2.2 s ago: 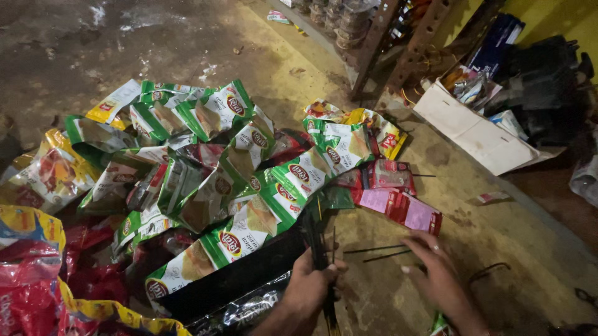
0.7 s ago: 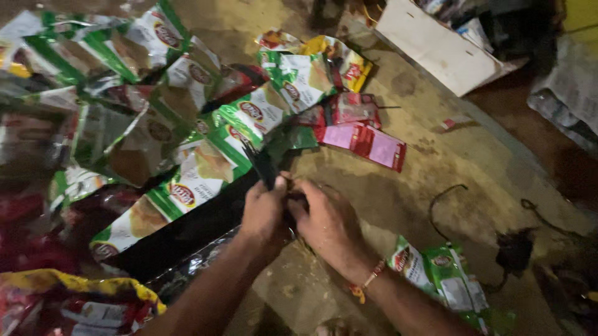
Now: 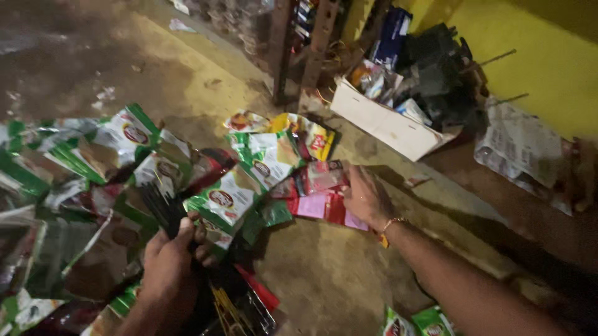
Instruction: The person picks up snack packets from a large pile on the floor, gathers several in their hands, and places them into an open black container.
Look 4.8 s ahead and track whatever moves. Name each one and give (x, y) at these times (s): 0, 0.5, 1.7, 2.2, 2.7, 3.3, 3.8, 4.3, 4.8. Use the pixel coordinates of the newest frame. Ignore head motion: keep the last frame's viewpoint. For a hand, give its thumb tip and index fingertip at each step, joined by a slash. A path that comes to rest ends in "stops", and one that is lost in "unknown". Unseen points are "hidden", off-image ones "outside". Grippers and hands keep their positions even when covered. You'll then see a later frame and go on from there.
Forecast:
bundle of black incense sticks: (187, 245) (189, 227) (197, 256) (198, 258) (231, 252) (196, 273) (213, 273) (215, 290) (218, 299)
single black incense stick: (353, 163) (353, 163) (356, 184) (363, 194) hidden hidden hidden hidden hidden
strip of pink and red sachets: (332, 208) (332, 208) (327, 218) (290, 244) stops
left hand: (187, 220)/(197, 218) (191, 209)/(199, 205) (195, 231)/(207, 228) (201, 238)/(209, 235) (233, 235)/(243, 232) (192, 251)/(202, 239) (194, 256)/(207, 245) (219, 274)/(235, 266) (220, 280)/(230, 277)
right hand: (349, 194)/(351, 176) (363, 175)/(363, 151) (354, 192)/(366, 190) (360, 206)/(367, 202) (327, 212)/(330, 209) (207, 280)/(210, 253) (236, 266)/(249, 265) (234, 225)/(239, 240) (211, 193)/(224, 205)

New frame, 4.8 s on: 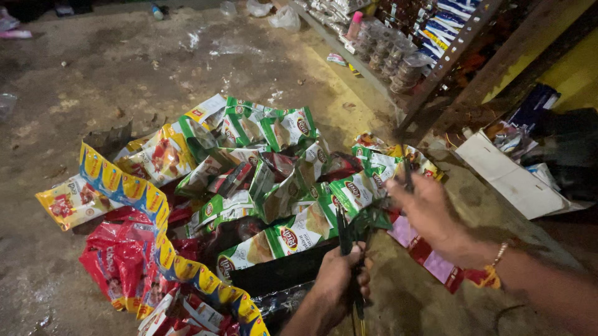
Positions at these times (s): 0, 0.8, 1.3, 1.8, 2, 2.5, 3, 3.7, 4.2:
bundle of black incense sticks: (351, 261) (350, 255) (361, 258) (345, 247) (363, 249) (354, 254) (364, 260) (369, 284) (383, 278)
left hand: (358, 249)/(364, 251) (350, 233)/(357, 230) (358, 241)/(370, 240) (352, 237)/(358, 235) (382, 250)/(373, 249) (377, 253)/(373, 266) (388, 263)/(372, 274) (390, 292)/(371, 300) (397, 287)/(396, 271)
right hand: (390, 184)/(391, 195) (400, 296)/(373, 283) (374, 259)/(391, 276) (382, 243)/(388, 235) (372, 229)/(378, 189) (379, 244)/(364, 185) (384, 259)/(366, 227) (385, 292)/(371, 248) (366, 285)/(359, 286)

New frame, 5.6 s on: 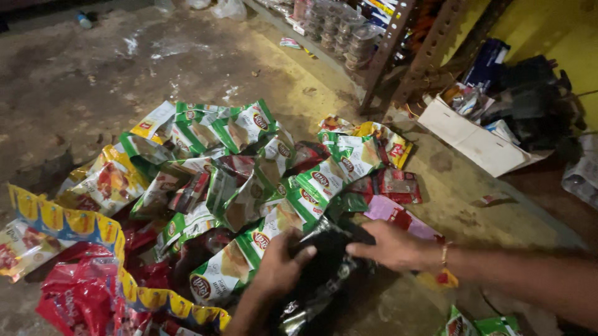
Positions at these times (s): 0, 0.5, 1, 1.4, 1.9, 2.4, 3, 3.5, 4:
bundle of black incense sticks: (363, 237) (345, 221) (345, 226) (350, 228) (349, 230) (348, 228) (348, 229) (377, 228) (382, 231)
black plastic incense pouch: (320, 273) (309, 280) (312, 284) (321, 280) (322, 280) (325, 282) (327, 282) (326, 287) (324, 295)
left hand: (313, 251)/(305, 240) (314, 259)/(313, 243) (321, 266)/(317, 257) (322, 267)/(322, 256) (320, 266)/(320, 254) (324, 268)/(325, 256) (325, 268)/(326, 257) (326, 264)/(326, 249) (335, 265)/(335, 257)
right hand: (350, 251)/(356, 252) (351, 224)/(359, 227) (348, 227)/(360, 246) (354, 225)/(372, 249) (351, 234)/(367, 248) (348, 229)/(357, 240) (348, 230)/(363, 243) (354, 249)/(359, 240) (366, 281)/(361, 249)

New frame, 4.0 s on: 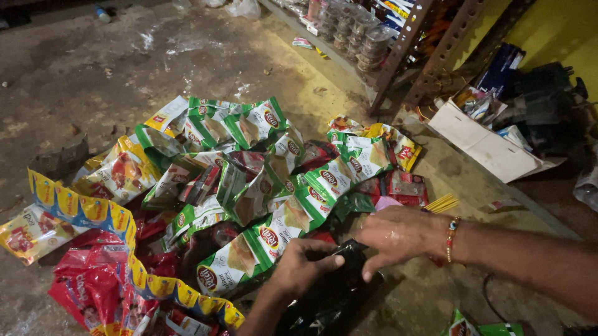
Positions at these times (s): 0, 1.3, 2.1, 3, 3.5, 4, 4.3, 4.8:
bundle of black incense sticks: (388, 231) (366, 248) (352, 223) hidden hidden hidden hidden hidden
black plastic incense pouch: (332, 289) (330, 294) (328, 276) (324, 276) (328, 276) (327, 276) (321, 275) (303, 267)
glossy black pouches with white lettering: hidden hidden (316, 311) (316, 311) (316, 311) (323, 254) (327, 221) (357, 178)
left hand: (340, 263)/(340, 255) (343, 261)/(339, 253) (321, 230)/(317, 228) (313, 230)/(308, 230) (317, 232)/(314, 233) (318, 236)/(314, 237) (310, 234)/(305, 234) (287, 226)/(285, 228)
right hand: (371, 279)/(366, 248) (376, 259)/(366, 237) (347, 226)/(348, 197) (351, 212)/(351, 226) (329, 224)/(335, 221) (321, 214)/(319, 200) (333, 199)/(338, 205) (406, 129)/(410, 127)

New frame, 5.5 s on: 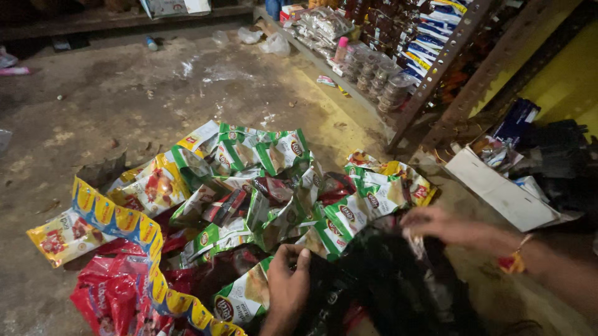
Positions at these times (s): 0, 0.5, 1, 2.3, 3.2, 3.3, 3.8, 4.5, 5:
black plastic incense pouch: (320, 294) (321, 297) (332, 298) (334, 302) (326, 247) (305, 213) (269, 221) (236, 284) (266, 280)
glossy black pouches with white lettering: (406, 278) (411, 295) (406, 287) (403, 305) (432, 276) (435, 237) (338, 252) (288, 300) hidden
left hand: (306, 251)/(303, 253) (310, 253)/(306, 254) (329, 260)/(325, 258) (328, 257)/(322, 248) (320, 194)/(315, 190) (311, 147)/(305, 144) (310, 155)/(300, 156) (303, 193)/(301, 203) (323, 252)/(311, 250)
right hand: (410, 234)/(404, 227) (397, 295)/(397, 274) (352, 288)/(347, 263) (376, 263)/(380, 253) (419, 223)/(406, 207) (427, 197)/(412, 192) (358, 216)/(337, 201) (267, 241)/(244, 224) (300, 265)/(291, 248)

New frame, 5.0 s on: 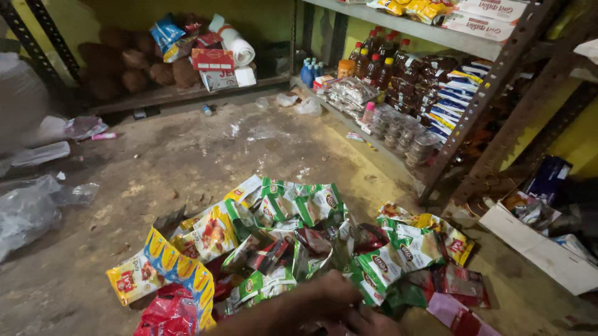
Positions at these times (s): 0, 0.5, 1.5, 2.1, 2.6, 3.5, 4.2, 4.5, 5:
black plastic incense pouch: outside (326, 335) outside outside outside outside outside outside hidden
crumpled strip of green and white packets: (316, 261) (309, 265) (345, 244) (428, 189) (322, 221) (292, 275) (308, 276) (297, 265) (291, 255)
left hand: (362, 310)/(350, 308) (280, 240)/(276, 240) (352, 224)/(355, 227) (426, 101)/(450, 69) (315, 173)/(313, 188) (256, 261)/(262, 233) (283, 297)/(300, 259) (266, 284)/(274, 256) (257, 270)/(256, 248)
right hand: (338, 323)/(329, 305) outside (382, 252)/(375, 237) (371, 198)/(355, 203) (356, 218)/(351, 226) (353, 297)/(337, 268) (340, 321)/(328, 288) (345, 317)/(338, 305) (376, 279)/(378, 276)

